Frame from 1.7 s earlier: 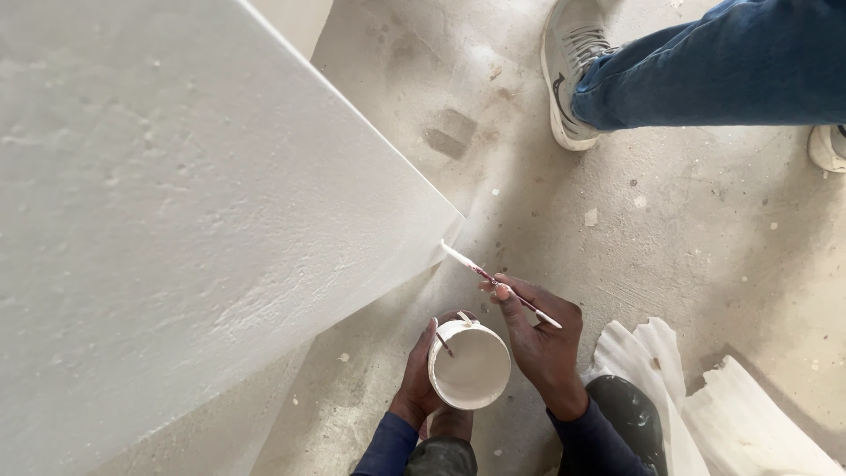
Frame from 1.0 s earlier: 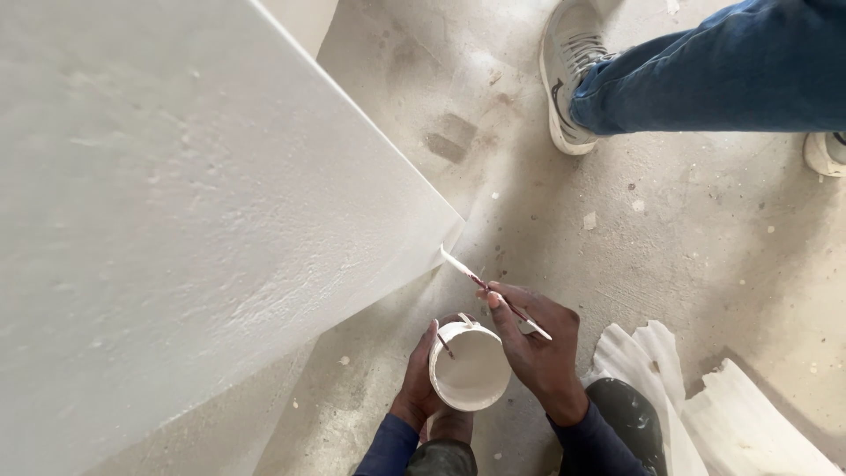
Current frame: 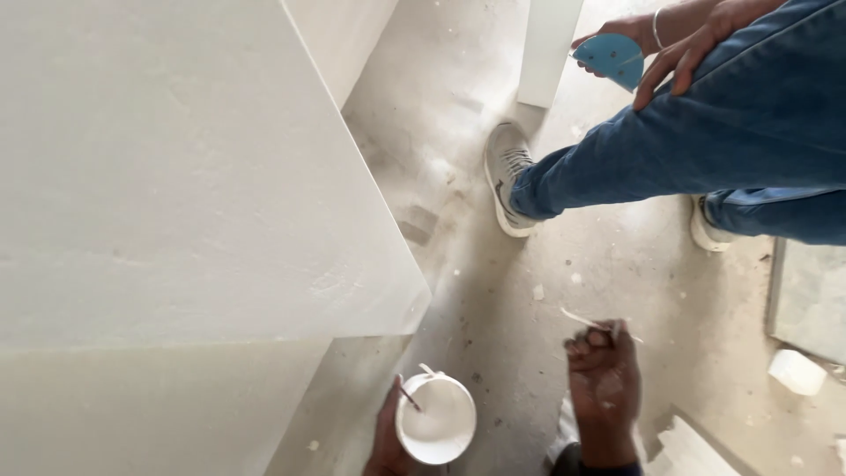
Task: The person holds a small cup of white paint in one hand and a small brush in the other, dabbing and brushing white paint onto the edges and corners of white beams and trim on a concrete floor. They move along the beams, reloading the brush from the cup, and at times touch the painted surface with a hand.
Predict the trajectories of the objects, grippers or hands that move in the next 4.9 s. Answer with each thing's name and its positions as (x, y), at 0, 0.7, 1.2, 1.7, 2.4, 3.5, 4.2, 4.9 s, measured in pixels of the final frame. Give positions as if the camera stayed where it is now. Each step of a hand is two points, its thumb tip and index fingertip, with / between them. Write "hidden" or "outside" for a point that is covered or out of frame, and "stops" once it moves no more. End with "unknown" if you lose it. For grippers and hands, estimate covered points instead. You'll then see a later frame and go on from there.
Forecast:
small white paint cup: (436, 418) (441, 391) (448, 398) (445, 399) (433, 416) (423, 407) (426, 413) (430, 414)
thin paintbrush with red and white handle: (601, 327) (499, 399) (480, 411) (507, 428) (499, 418) (494, 390) (467, 315) (466, 315)
left hand: (395, 368)/(436, 369) (395, 353)/(436, 351) (402, 362)/(438, 359) (397, 366)/(435, 364) (385, 381)/(426, 375) (379, 376)/(418, 370) (383, 380)/(421, 375) (388, 380)/(427, 377)
right hand: (610, 326)/(592, 330) (497, 394)/(501, 392) (474, 410)/(474, 397) (505, 431)/(504, 418) (521, 407)/(508, 418) (513, 386)/(503, 387) (485, 321)/(479, 313) (478, 319)/(472, 311)

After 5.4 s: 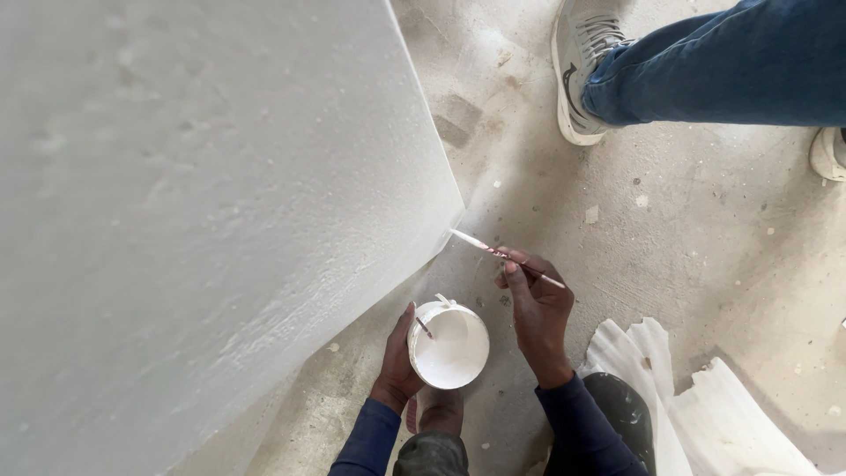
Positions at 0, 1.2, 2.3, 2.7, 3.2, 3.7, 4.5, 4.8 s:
small white paint cup: (448, 345) (449, 350) (445, 351) (445, 350) (442, 351) (440, 348) (434, 346) (429, 342)
thin paintbrush with red and white handle: (506, 258) (504, 272) (506, 271) (506, 272) (492, 272) stops
left hand: (409, 305)/(449, 307) (412, 306)/(451, 309) (409, 307)/(453, 311) (409, 306)/(451, 310) (403, 308)/(446, 311) (403, 306)/(446, 309) (397, 301)/(438, 306) (393, 299)/(435, 306)
right hand: (510, 268)/(508, 254) (503, 276)/(506, 264) (506, 276)/(508, 266) (507, 277)/(509, 269) (492, 276)/(495, 266) stops

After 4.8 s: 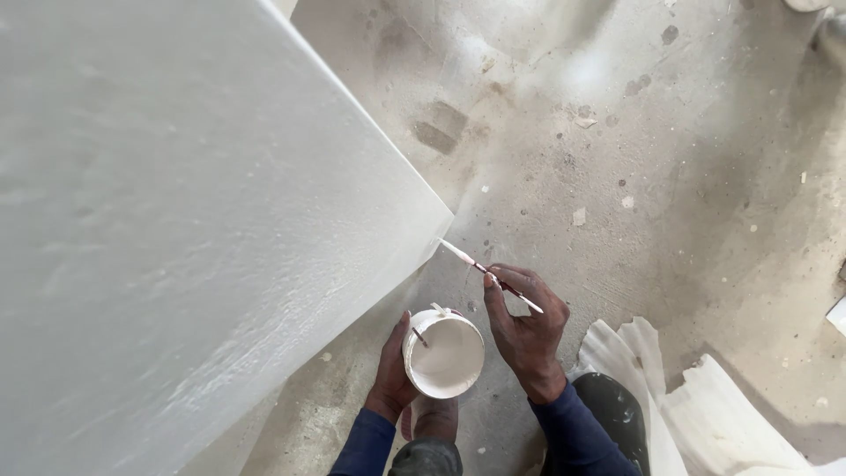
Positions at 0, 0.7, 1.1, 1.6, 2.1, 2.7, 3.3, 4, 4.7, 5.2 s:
small white paint cup: (444, 353) (430, 348) (418, 348) (414, 345) (410, 346) (409, 347) (402, 347) (524, 380) (723, 305) (705, 222)
thin paintbrush with red and white handle: (492, 276) (525, 267) (541, 255) (520, 184) (514, 194) (506, 196) (560, 232) outside outside outside
left hand: (404, 314)/(446, 316) (391, 307)/(431, 309) (378, 307)/(420, 305) (376, 305)/(416, 303) (371, 305)/(412, 302) (372, 306)/(409, 303) (366, 301)/(407, 302) (502, 315)/(556, 328) (495, 420)/(584, 432) (683, 163)/(775, 148)
right hand: (486, 279)/(492, 269) (550, 275)/(537, 275) (553, 271)/(543, 250) (450, 244)/(508, 173) (454, 249)/(499, 184) (444, 231)/(495, 186) (467, 255)/(546, 222) outside outside outside

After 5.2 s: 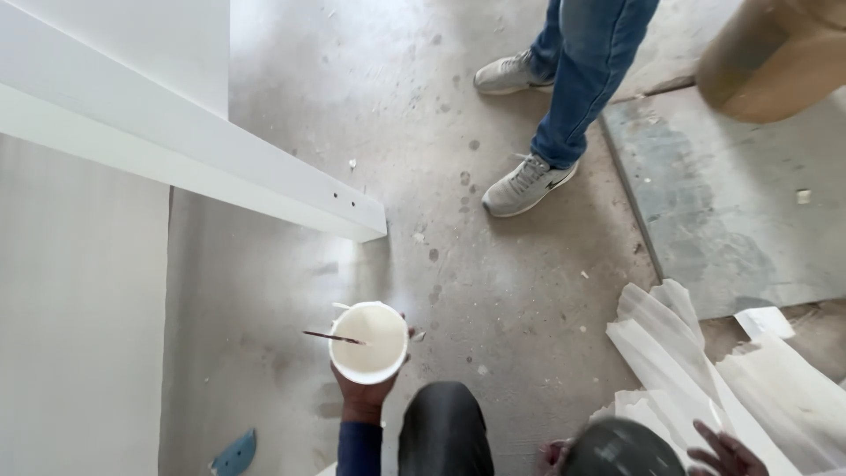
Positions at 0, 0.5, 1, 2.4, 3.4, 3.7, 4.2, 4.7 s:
small white paint cup: (369, 342) (356, 309) (414, 294) (411, 301) (409, 320) (408, 322) stops
thin paintbrush with red and white handle: (603, 329) (541, 192) (455, 244) (460, 281) (433, 224) (427, 219) (421, 216) (416, 218)
left hand: (335, 329)/(375, 307) (335, 337)/(367, 311) (374, 281)/(403, 273) (371, 288)/(402, 283) (371, 313)/(396, 304) (370, 314)/(395, 304) (370, 318)/(395, 307) (370, 323)/(396, 312)
right hand: (712, 442)/(710, 415) (551, 194)/(537, 191) (453, 247)/(449, 243) (472, 274)/(464, 276) (443, 226)/(439, 223) (434, 222)/(432, 217) (426, 219)/(424, 213) (418, 221)/(416, 215)

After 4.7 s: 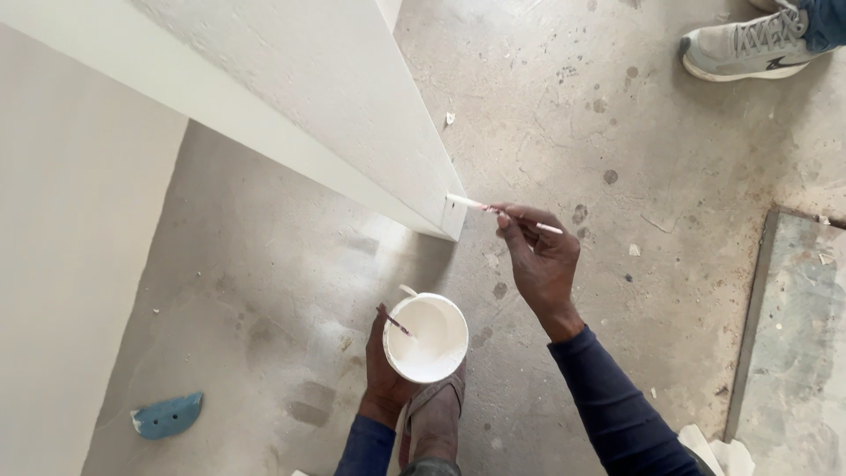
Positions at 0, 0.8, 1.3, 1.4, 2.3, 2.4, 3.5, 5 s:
small white paint cup: (426, 337) (424, 344) (421, 344) (421, 346) (417, 344) (417, 344) (409, 350) (429, 341)
thin paintbrush with red and white handle: (504, 214) (499, 217) (498, 213) (496, 218) (494, 218) (492, 217) (485, 220) (472, 345)
right hand: (505, 221)/(506, 208) (497, 219)/(500, 211) (496, 216)/(500, 207) (491, 220)/(495, 212) (485, 220)/(495, 213) (484, 219)/(492, 212) (481, 221)/(485, 215) (469, 352)/(469, 341)

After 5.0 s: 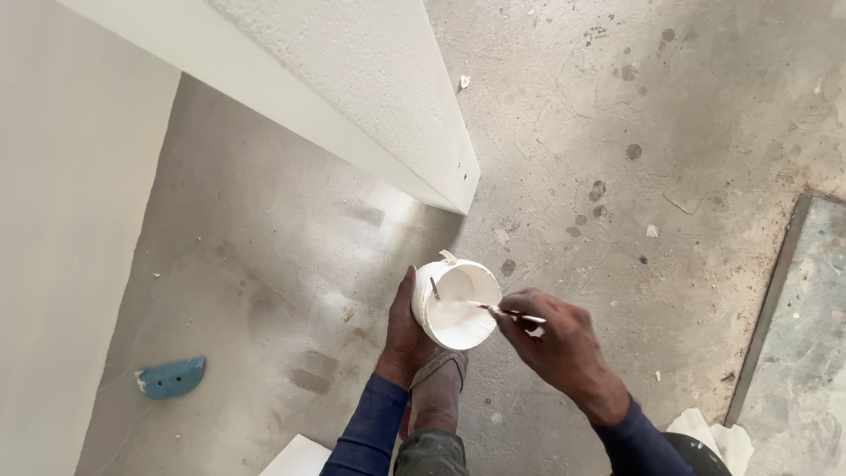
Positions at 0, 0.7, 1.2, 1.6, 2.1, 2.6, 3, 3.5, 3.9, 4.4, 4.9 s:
thin paintbrush with red and white handle: (504, 311) (538, 326) (533, 318) (540, 308) (544, 277) (536, 218) (525, 185) (520, 185) stops
right hand: (500, 318)/(501, 307) (548, 339)/(545, 328) (552, 329)/(549, 327) (560, 312)/(556, 307) (568, 278)/(562, 270) (559, 219)/(552, 226) (546, 188)/(537, 191) (541, 190)/(535, 189) (531, 195)/(532, 185) (519, 202)/(521, 192) (521, 197)/(522, 186)

